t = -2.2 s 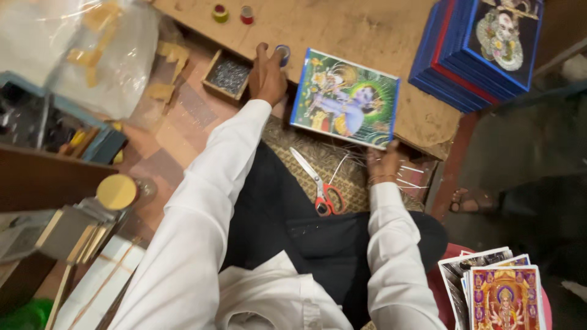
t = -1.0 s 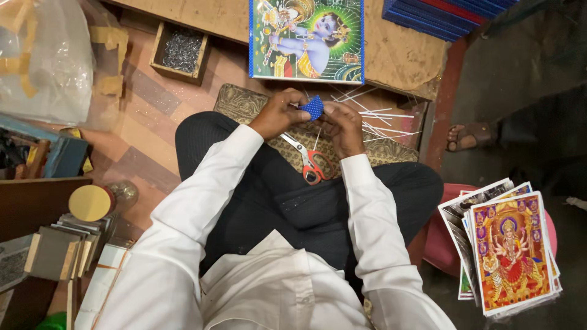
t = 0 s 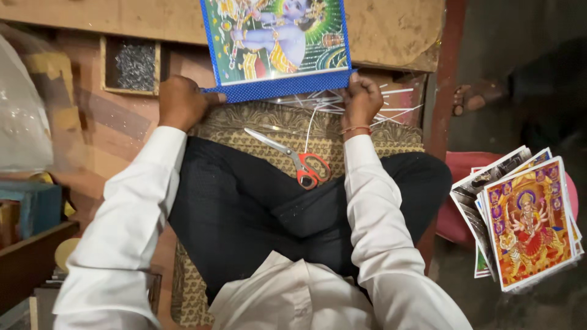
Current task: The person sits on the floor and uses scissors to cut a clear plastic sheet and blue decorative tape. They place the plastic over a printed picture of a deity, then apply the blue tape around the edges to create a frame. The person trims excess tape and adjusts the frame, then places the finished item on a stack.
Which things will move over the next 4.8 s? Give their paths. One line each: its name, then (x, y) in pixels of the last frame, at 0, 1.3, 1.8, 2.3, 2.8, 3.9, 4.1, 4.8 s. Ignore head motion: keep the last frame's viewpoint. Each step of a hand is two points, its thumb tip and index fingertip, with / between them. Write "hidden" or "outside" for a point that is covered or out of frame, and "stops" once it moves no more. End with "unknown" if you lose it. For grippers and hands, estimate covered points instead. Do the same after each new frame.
blue-edged Krishna picture: (275, 33) (280, 33) (287, 29) stops
roll of blue dotted tape: (200, 93) (206, 94) (219, 89) (220, 88) (219, 93) (217, 93) (227, 93) (236, 94)
left hand: (221, 100)/(197, 103) (223, 87)/(213, 90) (232, 80)/(221, 78) (231, 77)/(224, 77) (230, 80)/(226, 78) (223, 79)/(225, 79) (234, 80)/(234, 81) (239, 82)/(239, 83)
right hand: (355, 72)/(355, 77) (353, 65)/(353, 71) (357, 61)/(355, 55) (357, 62)/(356, 56) (360, 64)/(357, 61) (357, 70)/(363, 48) (355, 77)/(360, 64) (290, 168)/(290, 168)

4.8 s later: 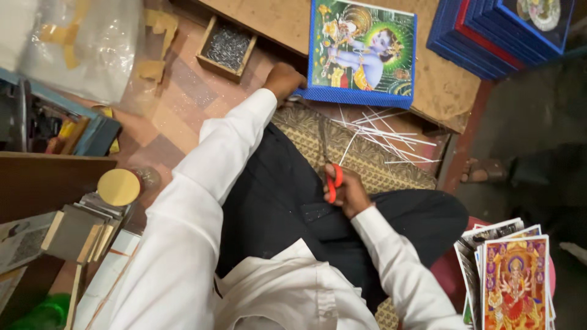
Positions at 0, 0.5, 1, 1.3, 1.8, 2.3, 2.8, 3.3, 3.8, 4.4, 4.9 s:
blue-edged Krishna picture: (361, 51) (361, 51) (361, 51) (361, 51) (361, 51) (377, 70) (371, 91) (357, 103) (365, 114) stops
roll of blue dotted tape: (294, 94) (293, 94) (292, 96) (275, 48) (264, 21) stops
orange-handled scissors: (327, 165) (307, 128) (305, 131) (313, 149) (327, 160) (337, 175) stops
left hand: (308, 83)/(306, 84) (304, 83)/(300, 83) (303, 82)/(301, 85) (285, 51)/(282, 50) (305, 42)/(293, 37) (333, 94)/(337, 88) (330, 74)/(316, 45) (325, 74)/(321, 71) (328, 75)/(322, 78) (329, 75)/(320, 82) (332, 74)/(324, 76)
right hand: (330, 167)/(325, 169) (314, 133)/(301, 137) (303, 138)/(298, 138) (310, 165)/(318, 146) (331, 156)/(337, 143) (380, 112)/(374, 99) (410, 109)/(411, 90) (404, 116)/(414, 95) (427, 124)/(423, 125) (435, 124)/(444, 125) (376, 120)/(380, 107)

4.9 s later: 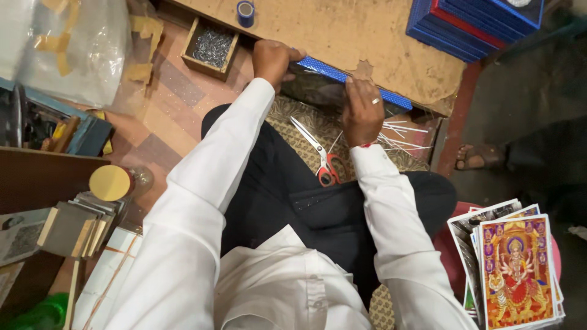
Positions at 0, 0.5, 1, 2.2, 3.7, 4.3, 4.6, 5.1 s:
blue-edged Krishna picture: (338, 92) (342, 101) (341, 97) (334, 47) stops
roll of blue dotted tape: (245, 14) (245, 14) (245, 14) (245, 14) (323, 113) (255, 96) stops
left hand: (303, 52)/(297, 55) (331, 84)/(332, 71) (298, 66)/(293, 55) (304, 84)/(286, 50) (335, 123)/(327, 113) (273, 91)/(251, 90) (280, 79)/(269, 76) (280, 80)/(273, 81)
right hand: (348, 92)/(349, 78) (351, 93)/(349, 83) (395, 107)/(401, 102) (383, 83)/(379, 77) (344, 114)/(344, 112) (376, 92)/(378, 97) (383, 92)/(385, 97) (384, 93)/(385, 98)

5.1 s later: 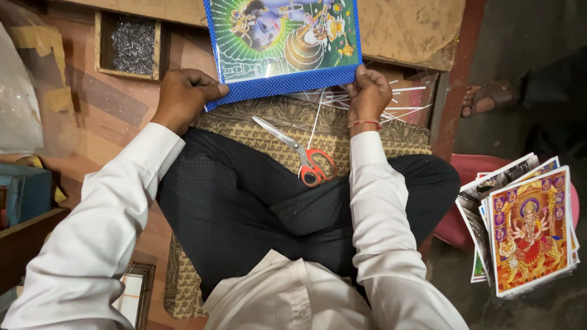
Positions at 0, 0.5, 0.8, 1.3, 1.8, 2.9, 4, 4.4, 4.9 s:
roll of blue dotted tape: (210, 101) (226, 99) (218, 94) (218, 93) (218, 95) (227, 96) (238, 94) stops
orange-handled scissors: (302, 153) (302, 153) (302, 153) (302, 153) (302, 153) (302, 153) (303, 158) (262, 145) (260, 136)
left hand: (226, 90)/(218, 92) (232, 96)/(222, 91) (228, 83)/(219, 81) (227, 80)/(222, 81) (226, 81)/(222, 81) (234, 81)/(233, 82) (249, 75)/(250, 76) (245, 78)/(245, 78) (245, 78)/(244, 80)
right hand: (362, 67)/(363, 73) (365, 63)/(367, 68) (365, 62)/(366, 69) (365, 62)/(367, 70) (364, 64)/(371, 66) (314, 63)/(345, 60) (297, 169)/(303, 167) (267, 154)/(257, 155) (259, 147)/(253, 142)

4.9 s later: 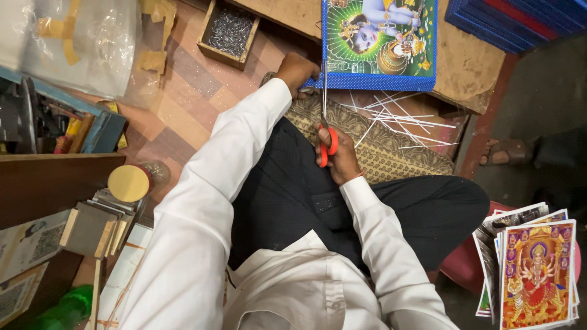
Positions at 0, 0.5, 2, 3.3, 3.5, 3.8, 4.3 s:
blue-edged Krishna picture: (379, 36) (379, 36) (357, 81) (383, 94) (387, 84) (379, 79) (374, 81)
roll of blue dotted tape: (307, 84) (294, 31) (282, 4) stops
orange-handled scissors: (324, 123) (327, 140) (343, 164) stops
left hand: (319, 74)/(317, 75) (299, 34)/(300, 32) (336, 70)/(330, 50) (353, 40)/(335, 47) (353, 33)/(336, 42) (348, 36)/(331, 49) (344, 33)/(332, 42)
right hand: (323, 130)/(314, 128) (326, 155)/(329, 135) (404, 87)/(396, 75) (460, 92)/(457, 95) (454, 78)/(461, 75) (399, 65)/(405, 69) (398, 60)/(403, 64)

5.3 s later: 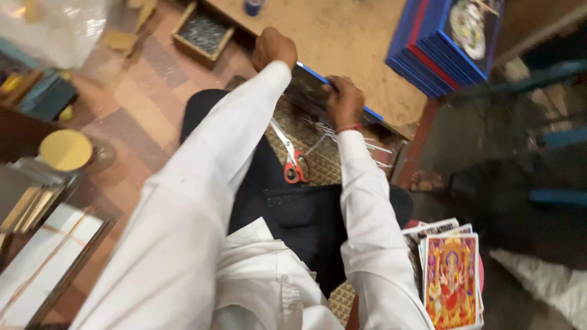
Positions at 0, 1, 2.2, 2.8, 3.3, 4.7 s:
blue-edged Krishna picture: (321, 94) (333, 90) (335, 120) (329, 135) (323, 153) (484, 30)
left hand: (290, 34)/(287, 36) (305, 38)/(301, 23) (300, 24)/(295, 38) (295, 38)/(297, 49) (291, 84)/(291, 85) (377, 107)/(377, 95)
right hand: (327, 85)/(329, 77) (382, 101)/(394, 94) (391, 159)/(393, 147) (381, 163)/(372, 155) (379, 171)/(371, 165) (399, 194)/(400, 193)

